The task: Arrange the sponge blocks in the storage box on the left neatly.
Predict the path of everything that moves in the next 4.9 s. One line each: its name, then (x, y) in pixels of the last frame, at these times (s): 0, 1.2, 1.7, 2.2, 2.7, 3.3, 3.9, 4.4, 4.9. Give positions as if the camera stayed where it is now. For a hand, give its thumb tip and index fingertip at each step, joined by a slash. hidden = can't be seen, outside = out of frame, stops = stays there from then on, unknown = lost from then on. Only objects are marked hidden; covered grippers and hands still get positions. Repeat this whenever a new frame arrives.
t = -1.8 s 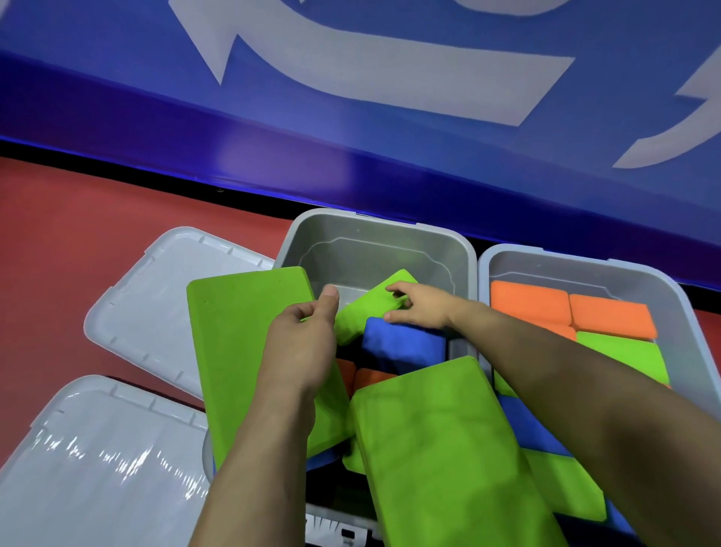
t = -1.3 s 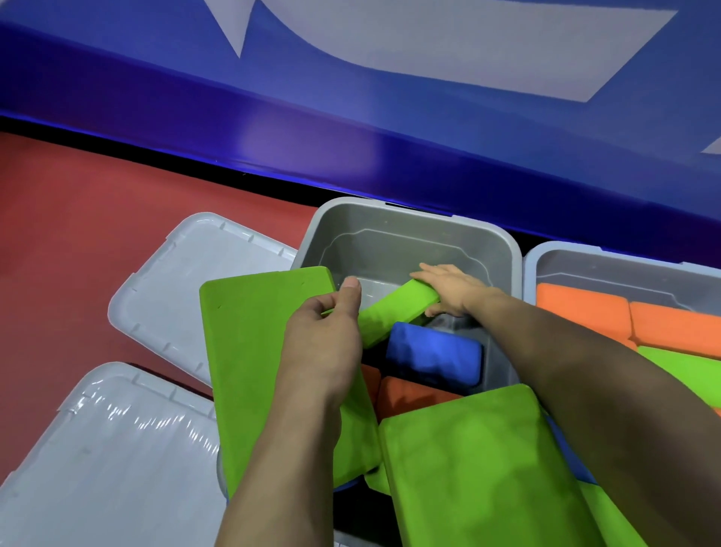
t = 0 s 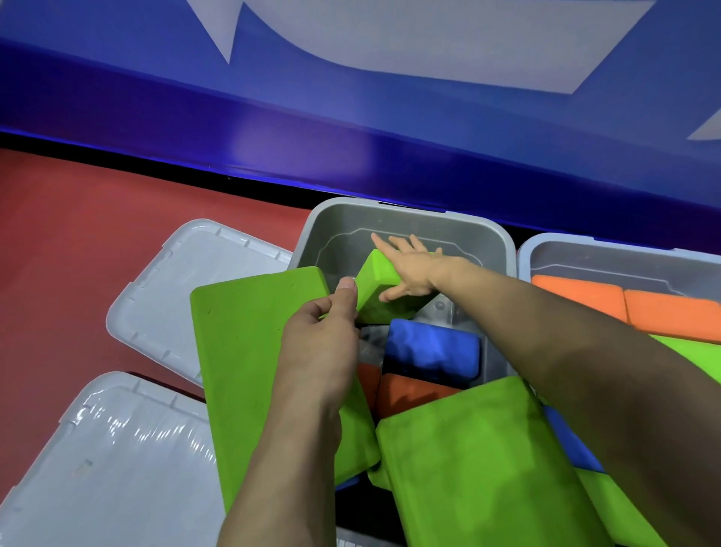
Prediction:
green sponge block: (385, 286) (361, 279) (362, 315) (363, 319) (362, 341) (365, 347) (364, 333) stops
green sponge block: (487, 474) (487, 474) (487, 474) (487, 474) (487, 474) (487, 474) (487, 474) (502, 505) (494, 490)
green sponge block: (279, 381) (278, 382) (278, 384) (285, 387) (283, 390) (284, 392) (281, 389) (280, 396) (280, 396)
left hand: (351, 272)/(360, 302) (345, 272)/(360, 298) (337, 274)/(355, 301) (337, 276)/(349, 302) (326, 286)/(331, 315) (321, 285)/(326, 311) (343, 291)/(345, 325) (448, 395)/(392, 359) (458, 388)/(416, 389)
right hand: (378, 301)/(374, 235) (344, 271)/(389, 259) (342, 325)/(363, 303) (351, 334)/(366, 319) (351, 349)/(348, 324) (350, 349)/(357, 329) (371, 294)/(378, 290) (467, 438)/(477, 415) (513, 415)/(498, 413)

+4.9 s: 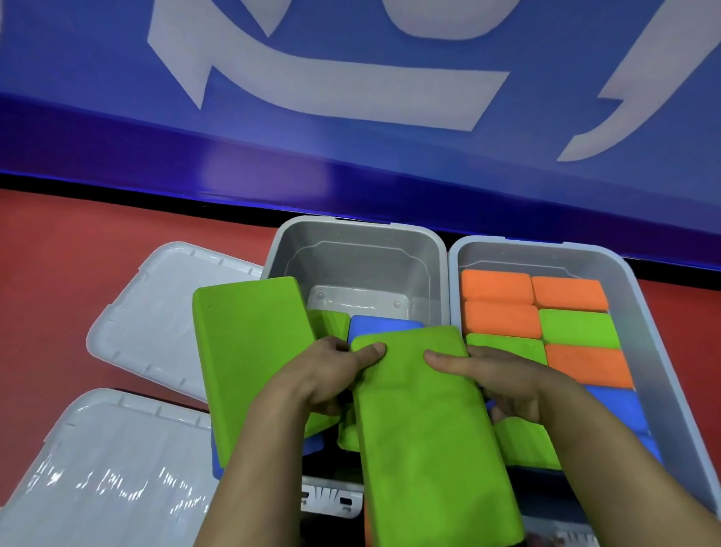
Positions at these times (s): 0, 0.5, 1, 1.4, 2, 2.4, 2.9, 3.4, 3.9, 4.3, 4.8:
green sponge block: (434, 434) (419, 318) (431, 270) (370, 280) (337, 288) (335, 288) (375, 289) (372, 297) (366, 299) stops
orange sponge block: hidden (406, 430) (406, 430) (406, 430) (406, 430) (406, 430) (406, 430) (406, 430) (405, 430) (405, 294) (385, 236)
left hand: (388, 345)/(364, 355) (396, 307)/(371, 286) (383, 304)/(365, 251) (376, 312)/(352, 284) (334, 296)/(310, 290) (328, 297)/(306, 293) (329, 297)/(306, 295) (331, 299)/(307, 295) (336, 303)/(312, 299) (327, 304)/(304, 303) (325, 303)/(304, 304)
right hand: (422, 356)/(422, 364) (461, 281)/(460, 258) (454, 287)/(463, 226) (405, 331)/(414, 324) (351, 286)/(357, 255) (332, 299)/(343, 269) (378, 303)/(361, 267) (371, 318)/(361, 286) (382, 385)/(376, 351) (403, 264)/(400, 216) (375, 229)/(382, 187)

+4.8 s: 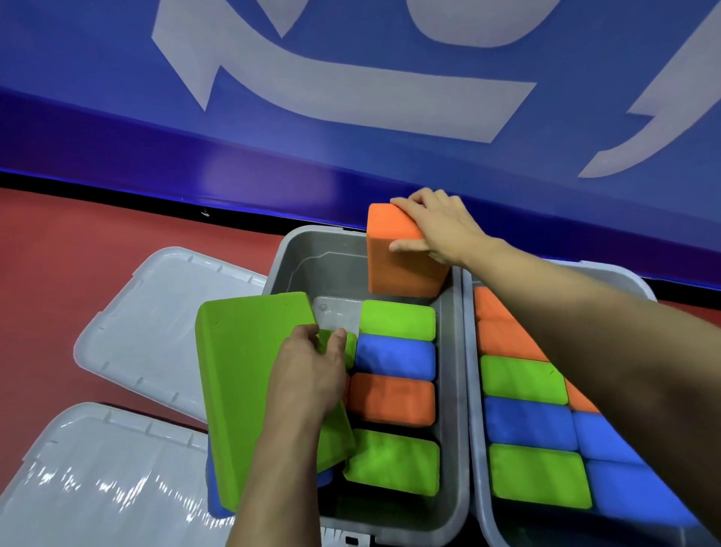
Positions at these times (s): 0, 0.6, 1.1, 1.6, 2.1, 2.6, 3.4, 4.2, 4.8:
green sponge block: (268, 391) (271, 391) (267, 392) (268, 398) (281, 383) (352, 329) (351, 316) (418, 301) (505, 272)
orange sponge block: (403, 254) (391, 285) (396, 287) (403, 291) stops
blue sponge block: (216, 494) (216, 494) (216, 494) (216, 494) (289, 478) (394, 276) (374, 424) (357, 360) (326, 265)
left hand: (337, 325)/(312, 324) (342, 324)/(317, 319) (338, 317)/(313, 311) (248, 336)/(176, 326) (264, 345)/(228, 383) (336, 323)/(320, 334) (330, 325)/(338, 343) (375, 387)/(337, 388) (330, 281)/(271, 250)
right hand: (390, 244)/(397, 199) (383, 293)/(378, 268) (372, 294)/(377, 265) (315, 394)/(344, 357) (312, 416)/(321, 400) (377, 367)/(391, 338) (381, 338)/(415, 312) (448, 309)/(437, 306) (516, 287)/(500, 285)

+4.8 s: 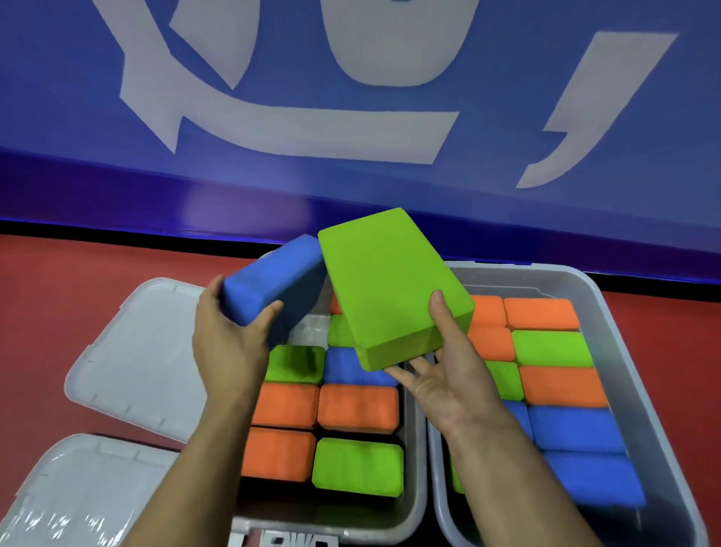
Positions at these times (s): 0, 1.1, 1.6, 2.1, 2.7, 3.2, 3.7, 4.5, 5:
green sponge block: (394, 286) (402, 293) (387, 295) (386, 290) (296, 265) (283, 284) (288, 298) (298, 301) (298, 301)
blue sponge block: (276, 288) (288, 310) (286, 328) (286, 330) stops
left hand: (276, 302)/(223, 278) (310, 320)/(318, 275) (327, 333)/(326, 307) (321, 337)/(314, 310) (255, 322)/(248, 313) (262, 342)/(250, 337) (281, 364)/(254, 363) (309, 406)/(280, 382) (334, 457)/(315, 395)
right hand: (431, 296)/(425, 295) (422, 299)/(422, 295) (407, 298)/(408, 298) (408, 298)/(412, 296) (290, 269)/(319, 226) (254, 288)/(266, 247) (273, 304)/(276, 277) (324, 358)/(347, 320) (334, 468)/(387, 399)

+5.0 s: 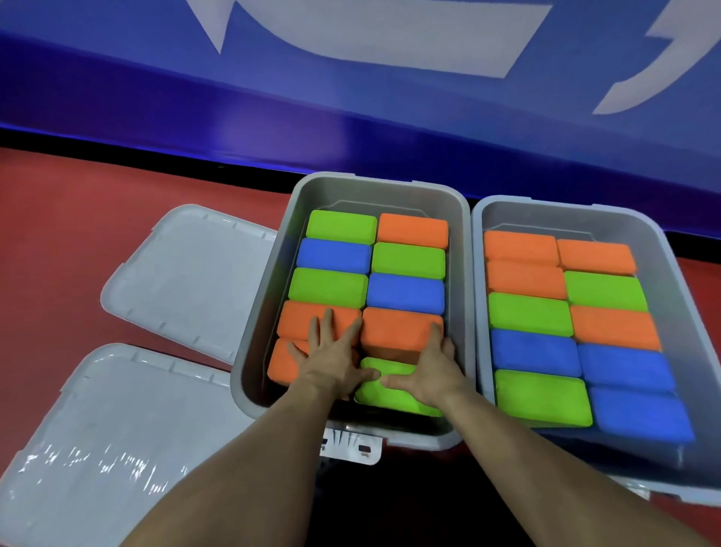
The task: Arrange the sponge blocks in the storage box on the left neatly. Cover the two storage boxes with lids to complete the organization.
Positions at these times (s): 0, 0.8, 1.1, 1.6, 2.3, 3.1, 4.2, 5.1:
gray plastic box lid: (191, 282) (191, 282) (191, 282) (191, 282) (191, 282) (206, 286) (126, 234) (345, 313)
left hand: (379, 371)/(360, 313) (373, 353)/(352, 311) (379, 365)/(360, 315) (376, 372)/(360, 317) (340, 310)/(318, 276) (209, 336)/(213, 350) (108, 233)/(135, 275) (410, 336)/(392, 314)
right hand: (380, 380)/(433, 324) (398, 391)/(388, 341) (393, 396)/(417, 307) (391, 396)/(413, 314) (352, 338)/(365, 298) (216, 350)/(219, 314) (189, 295)/(205, 240) (431, 311)/(443, 289)

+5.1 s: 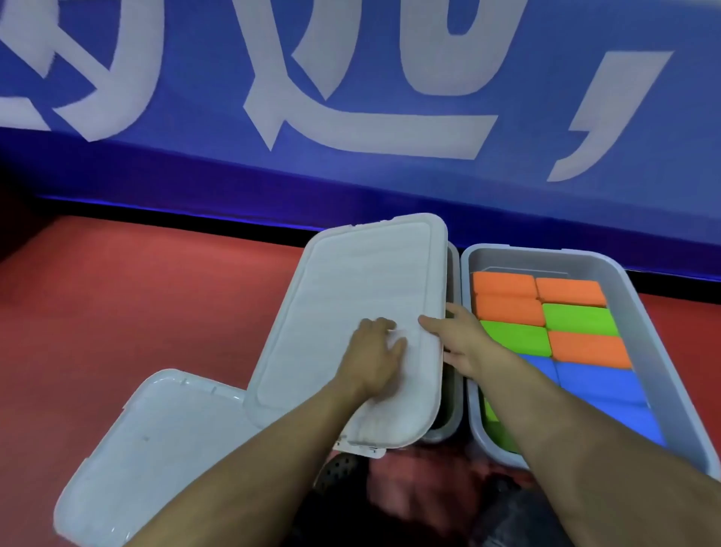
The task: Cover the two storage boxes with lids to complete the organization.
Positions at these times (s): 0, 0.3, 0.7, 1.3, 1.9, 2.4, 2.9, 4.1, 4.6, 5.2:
gray plastic box lid: (355, 327) (369, 332) (371, 329) (365, 332) (368, 330) (367, 331) (364, 327) (381, 340) stops
left hand: (400, 338)/(389, 326) (304, 355)/(265, 353) (303, 372)/(272, 378) (287, 376)/(271, 385) (321, 394)/(272, 345) (321, 394)/(272, 345) (320, 394)/(271, 344) (361, 283)/(341, 263) stops
right hand: (416, 321)/(428, 308) (437, 332)/(444, 322) (443, 340)/(456, 340) (427, 355)/(453, 341) (341, 454)/(344, 384) (355, 465)/(357, 400) (349, 429)/(361, 417) (383, 244)/(403, 234) (382, 238)/(399, 226) (389, 237)/(395, 230)

